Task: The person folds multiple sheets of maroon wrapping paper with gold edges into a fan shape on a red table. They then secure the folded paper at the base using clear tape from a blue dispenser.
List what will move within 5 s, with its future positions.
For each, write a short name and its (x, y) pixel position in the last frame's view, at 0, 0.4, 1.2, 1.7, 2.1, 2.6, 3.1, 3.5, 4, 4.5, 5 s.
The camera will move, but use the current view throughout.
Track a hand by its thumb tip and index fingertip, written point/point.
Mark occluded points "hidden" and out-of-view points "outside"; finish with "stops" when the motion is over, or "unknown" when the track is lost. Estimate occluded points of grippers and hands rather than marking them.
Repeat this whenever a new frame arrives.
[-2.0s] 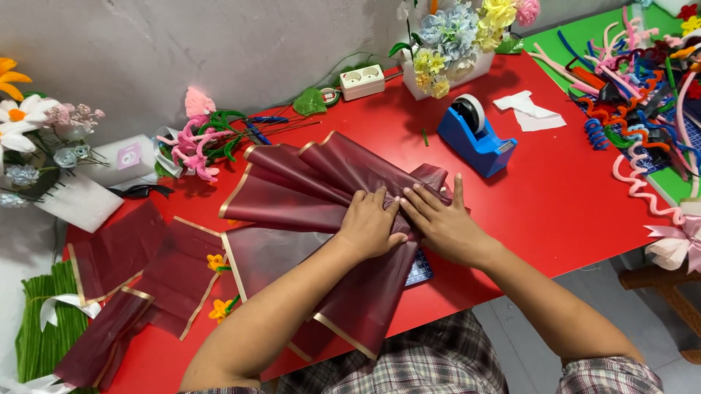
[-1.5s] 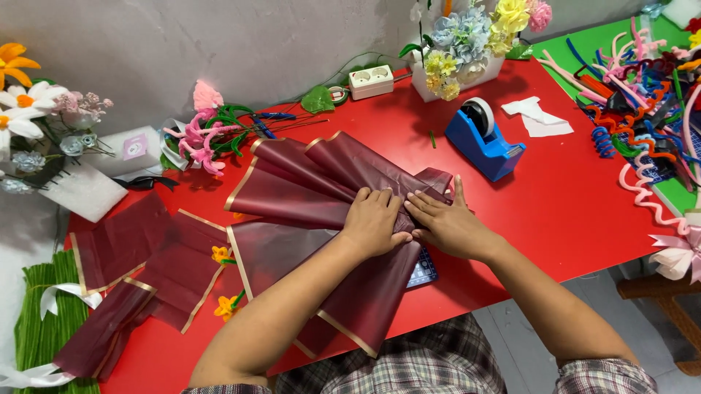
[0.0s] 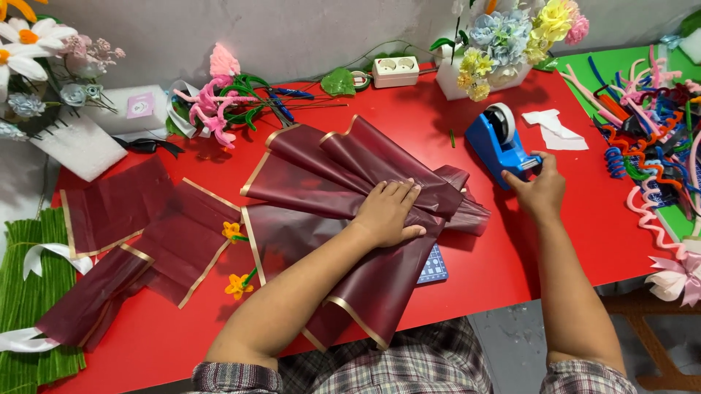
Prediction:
blue tape dispenser: (499, 148) (464, 136) (418, 125) (418, 127) (418, 127) (413, 116) (428, 130) stops
strip of clear tape: hidden hidden hidden hidden hidden hidden hidden (443, 204) (436, 203) (440, 220) (439, 230)
left hand: (424, 231)/(416, 188) (424, 232)/(418, 188) (424, 233)/(418, 188) (425, 233)/(418, 189) (424, 233)/(418, 188) (423, 232)/(417, 189) (424, 232)/(419, 188) (425, 230)/(419, 188) (424, 232)/(419, 189) (423, 231)/(418, 188) (423, 231)/(431, 191)
right hand: (505, 175)/(535, 154) (470, 167)/(494, 137) (411, 153)/(434, 136) (427, 132)/(430, 136) (433, 124)/(433, 131) (425, 112)/(428, 120) (439, 169)/(438, 177) (446, 227)/(444, 235) (444, 250)/(445, 260) (444, 251)/(445, 259) (443, 254)/(455, 231)

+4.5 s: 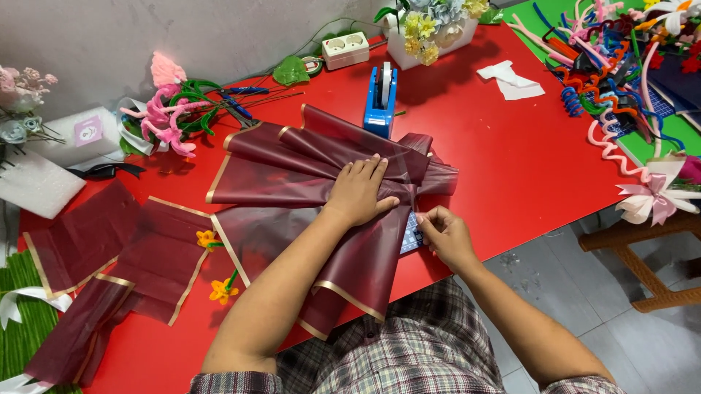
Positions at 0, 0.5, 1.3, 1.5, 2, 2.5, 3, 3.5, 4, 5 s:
left hand: (396, 202)/(384, 161) (396, 202)/(396, 161) (397, 202)/(404, 175) (397, 201)/(404, 174) (400, 200)/(404, 176) (409, 203)/(405, 177) (406, 202)/(406, 174) (406, 197)/(404, 168) (404, 190)/(400, 165) (403, 202)/(402, 175)
right hand: (420, 218)/(422, 225) (420, 221)/(427, 196) (419, 218)/(412, 204) (418, 213)/(411, 201) (415, 210)/(410, 202) (415, 210)/(412, 204) (416, 211)/(411, 205) (417, 211)/(412, 201) (412, 208)/(418, 198) (413, 204)/(422, 200)

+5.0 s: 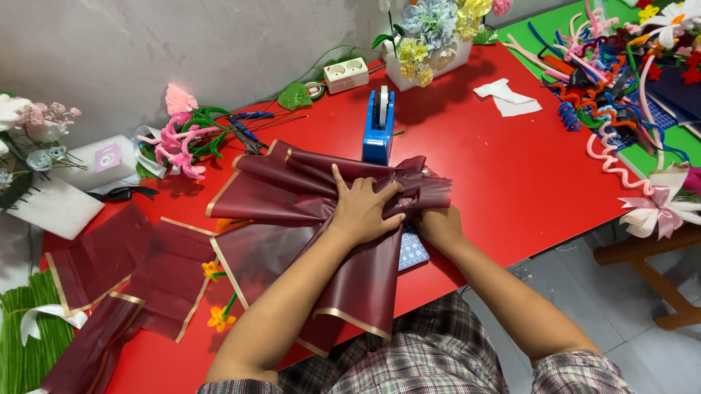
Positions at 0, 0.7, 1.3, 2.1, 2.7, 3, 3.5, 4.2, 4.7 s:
maroon gold-edged wrapping paper bouquet: (326, 225) (323, 231) (322, 228) (323, 231) (323, 230) (324, 230) (320, 241) (319, 243) (319, 247)
left hand: (401, 217)/(399, 191) (397, 221)/(395, 197) (396, 221)/(394, 196) (395, 221)/(394, 195) (397, 222)/(395, 197) (397, 222)/(395, 197) (395, 238)/(394, 211) stops
right hand: (413, 219)/(422, 215) (398, 166)/(394, 156) (383, 149)/(381, 159) (392, 163)/(390, 145) (381, 133)/(380, 134) (375, 131)/(375, 132) (398, 170)/(379, 143) (394, 153)/(389, 129) (386, 145)/(380, 125)

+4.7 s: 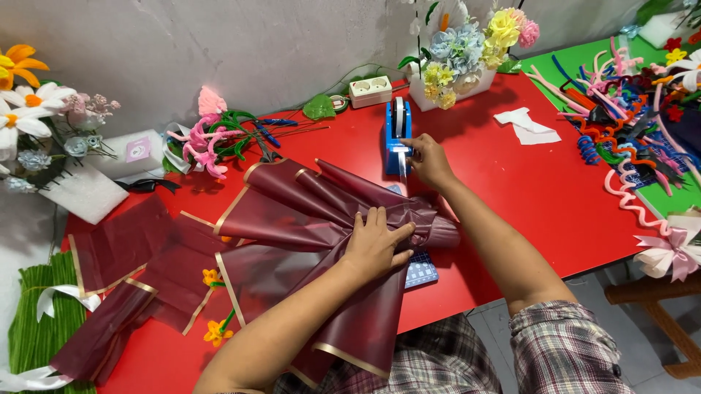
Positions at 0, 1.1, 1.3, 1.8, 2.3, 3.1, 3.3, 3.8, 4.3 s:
maroon gold-edged wrapping paper bouquet: (332, 254) (331, 262) (331, 261) (330, 260) (332, 261) (319, 270) stops
strip of clear tape: (402, 169) (405, 172) (405, 177) (406, 186) (408, 196) hidden hidden hidden hidden
left hand: (411, 253)/(411, 226) (411, 265)/(412, 237) (411, 265)/(412, 237) (412, 265)/(412, 237) (412, 268)/(414, 239) (399, 290)/(405, 228) (399, 291)/(401, 229) (398, 290)/(395, 227) (396, 290)/(393, 234)
right hand: (405, 160)/(401, 140) (412, 149)/(409, 159) (403, 152)/(408, 155) (400, 155)/(406, 156) (403, 165)/(408, 164) (394, 188)/(397, 187) (392, 186)/(397, 188) (392, 187)/(397, 187) (391, 193)/(393, 192)

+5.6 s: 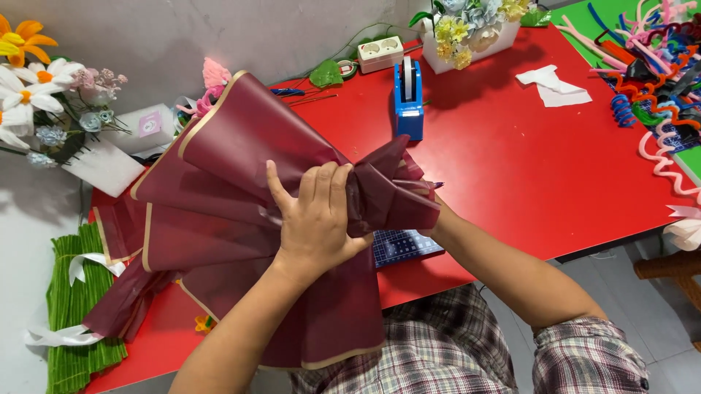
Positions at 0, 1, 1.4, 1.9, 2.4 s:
maroon gold-edged wrapping paper bouquet: (279, 217) (281, 205) (284, 206) (282, 203) (231, 167)
strip of clear tape: hidden (351, 181) (326, 162) (325, 163) hidden
left hand: (373, 228)/(345, 164) (345, 187)/(302, 122) (321, 186)/(276, 118) (316, 183)/(260, 114) (358, 187)/(287, 131)
right hand: (372, 176)/(370, 177) (366, 168)/(359, 164) (350, 169)/(349, 140) (331, 167)/(331, 163) (379, 191)/(375, 192)

